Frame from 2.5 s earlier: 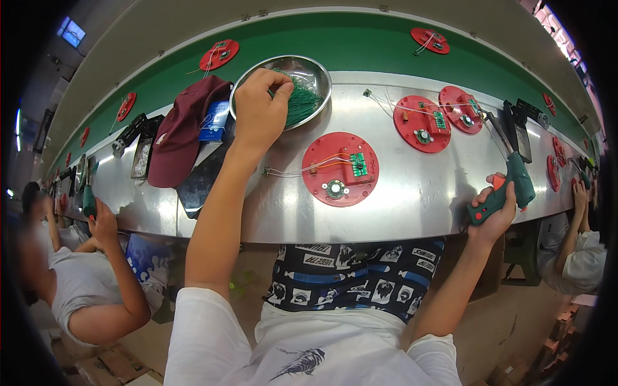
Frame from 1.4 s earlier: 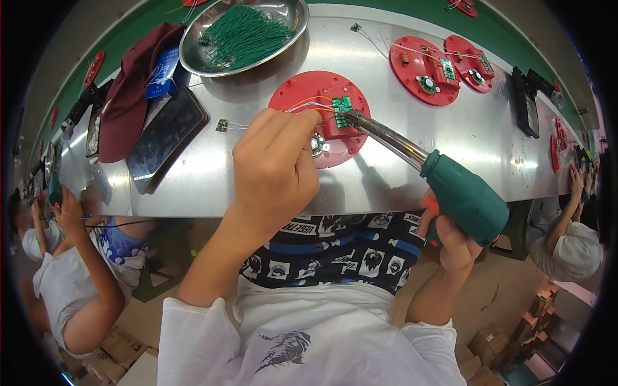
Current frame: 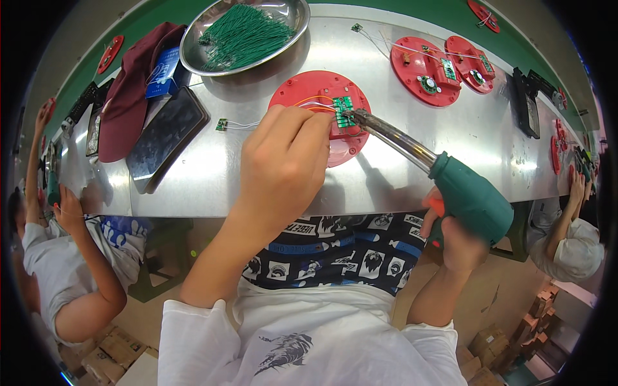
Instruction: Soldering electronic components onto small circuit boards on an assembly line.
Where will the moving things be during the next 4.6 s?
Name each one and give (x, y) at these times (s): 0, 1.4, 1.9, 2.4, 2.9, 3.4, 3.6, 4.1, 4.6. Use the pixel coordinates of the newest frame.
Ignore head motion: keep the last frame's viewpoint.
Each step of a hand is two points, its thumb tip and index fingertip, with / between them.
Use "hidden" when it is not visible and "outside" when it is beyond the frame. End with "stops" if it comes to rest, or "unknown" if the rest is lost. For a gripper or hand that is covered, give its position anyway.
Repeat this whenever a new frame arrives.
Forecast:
green soldering gun: (462, 191) (508, 131) (534, 170) (524, 157) (529, 162) (527, 157) (527, 158) (530, 155) (466, 210)
red disc with circuit board: (321, 118) (321, 118) (417, 46) (513, 14) stops
red disc with circuit board: outside outside outside outside (349, 100) (329, 123) stops
thin green wire: hidden hidden hidden hidden hidden hidden (249, 32) (246, 5) (319, 128)
left hand: (320, 129)/(327, 118) (319, 132)/(328, 118) (403, 58)/(405, 20) outside (322, 84)/(323, 70) (246, 36)/(243, 29) (244, 33)/(240, 31) (237, 9)/(243, 6) (302, 136)/(308, 127)
right hand: (440, 222)/(445, 183) (505, 148)/(483, 132) (526, 175)/(511, 154) (519, 164)/(504, 149) (521, 168)/(505, 150) (520, 163)/(505, 146) (520, 163)/(504, 146) (521, 165)/(504, 146) (445, 237)/(445, 193)

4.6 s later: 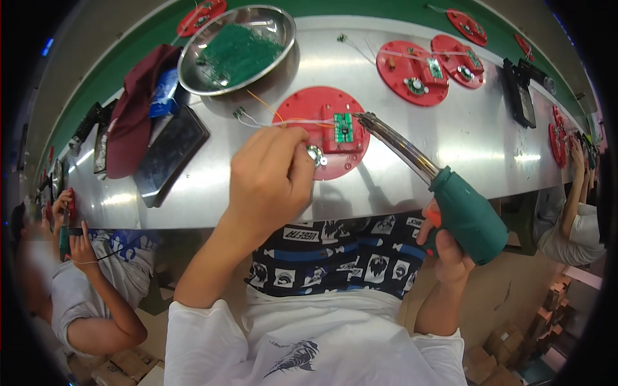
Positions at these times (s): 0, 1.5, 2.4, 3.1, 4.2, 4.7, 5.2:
green soldering gun: (461, 206) (495, 187) (460, 207) (455, 211) (509, 190) (465, 196) (465, 190)
thin green wire: (311, 138) (322, 132) (331, 127) stops
left hand: (296, 148)/(300, 138) (302, 139)/(308, 127) (309, 144)/(316, 129) (320, 141)/(321, 131) stops
right hand: (441, 234)/(440, 191) (481, 219)/(464, 189) (441, 237)/(440, 189) (436, 240)/(438, 194) (495, 219)/(476, 184) (452, 231)/(444, 191) (452, 223)/(446, 186)

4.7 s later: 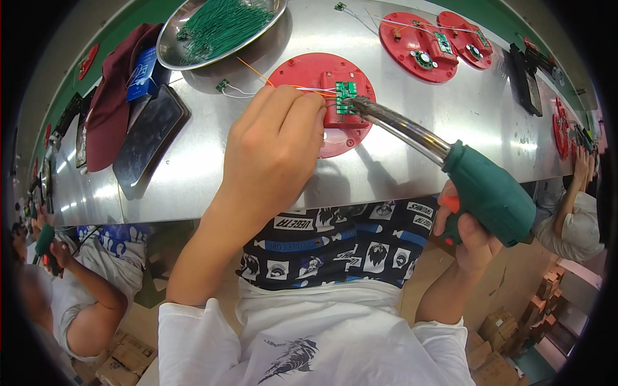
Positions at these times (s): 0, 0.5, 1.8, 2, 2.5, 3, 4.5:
green soldering gun: (480, 183) (479, 177) (543, 127) (538, 118) (530, 116) (530, 137) (544, 151)
red disc with circuit board: (321, 104) (321, 104) (321, 104) (321, 104) (321, 104) (345, 108) outside
left hand: (318, 114)/(318, 107) (314, 117)/(319, 106) (315, 112)/(319, 101) (317, 110)/(318, 103) (310, 104)/(308, 92) (347, 116)/(347, 53) (238, 26)/(239, 21)
right hand: (465, 223)/(455, 177) (465, 214)/(457, 171) (538, 141)/(516, 120) (532, 131)/(512, 114) (525, 119)/(506, 108) (523, 137)/(514, 128) (541, 152)/(523, 136)

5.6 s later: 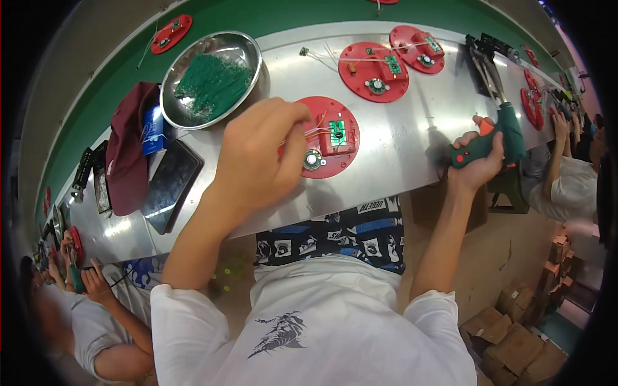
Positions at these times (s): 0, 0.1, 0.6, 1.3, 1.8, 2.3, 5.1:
green soldering gun: (508, 130) (504, 147) (446, 200) (456, 193) (440, 191) (461, 185) (472, 149)
thin green wire: (311, 121) (320, 144) (322, 137) (326, 135) (326, 136) (328, 136) hidden
left hand: (292, 119)/(299, 111) (305, 150)/(310, 145) (309, 144)/(310, 140) (310, 143)/(315, 136) (310, 145)/(314, 139) (314, 148)/(313, 144) (342, 148)/(339, 108)
right hand: (500, 136)/(481, 120) (491, 158)/(476, 133) (423, 227)/(427, 182) (440, 221)/(423, 183) (422, 218)/(419, 183) (451, 213)/(435, 180) (500, 132)/(477, 122)

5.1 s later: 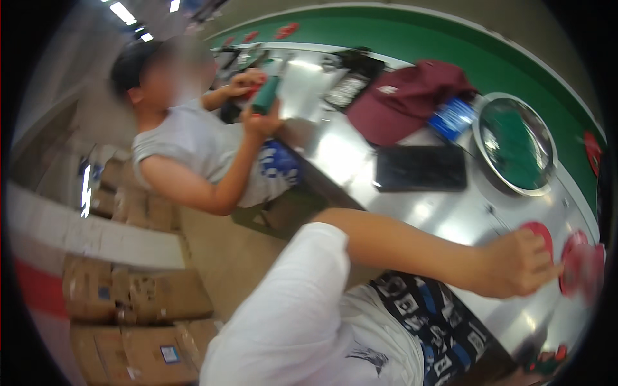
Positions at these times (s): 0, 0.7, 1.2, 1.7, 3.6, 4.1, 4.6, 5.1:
green soldering gun: (548, 359) (528, 362) (521, 358) (537, 357) hidden hidden hidden hidden
red disc with circuit board: (531, 246) (531, 246) (531, 246) (531, 246) (536, 258) (593, 167) hidden hidden
red disc with circuit board: (593, 154) (593, 154) (593, 154) (593, 154) (593, 154) (593, 154) hidden (544, 260)
left hand: (531, 286)/(556, 263) (515, 259)/(528, 255) (511, 259)/(519, 257) (511, 258)/(518, 256) (524, 282)/(541, 261) (586, 159)/(593, 140) unknown

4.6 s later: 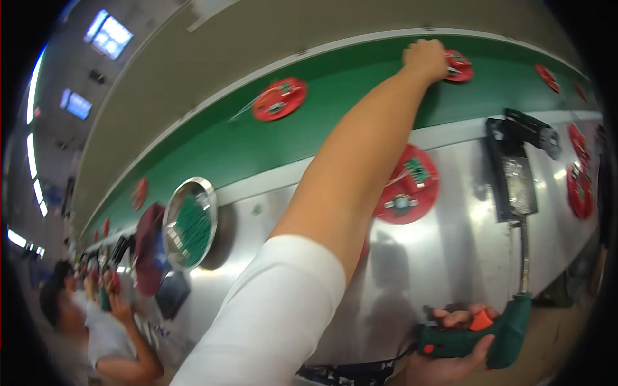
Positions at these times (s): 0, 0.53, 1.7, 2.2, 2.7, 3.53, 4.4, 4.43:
green soldering gun: (508, 328) (502, 308) (433, 303) (423, 308) (362, 352) (347, 352) (384, 338) (385, 338)
red disc with circuit board: (452, 67) (226, 313) (247, 287) stops
thin green wire: hidden hidden (180, 200) (163, 206) (227, 301) (247, 290) stops
left hand: (441, 57)/(433, 56) (244, 276)/(236, 273) (178, 202)/(181, 192) (161, 213)/(164, 199) (225, 303)/(221, 301) (242, 296)/(238, 295) stops
right hand: (494, 339)/(482, 306) (491, 313)/(485, 283) (420, 313)/(407, 291) (409, 319)/(399, 293) (340, 372)/(351, 326) (331, 372)/(341, 340) (365, 361)/(372, 317) (367, 361)/(373, 317)

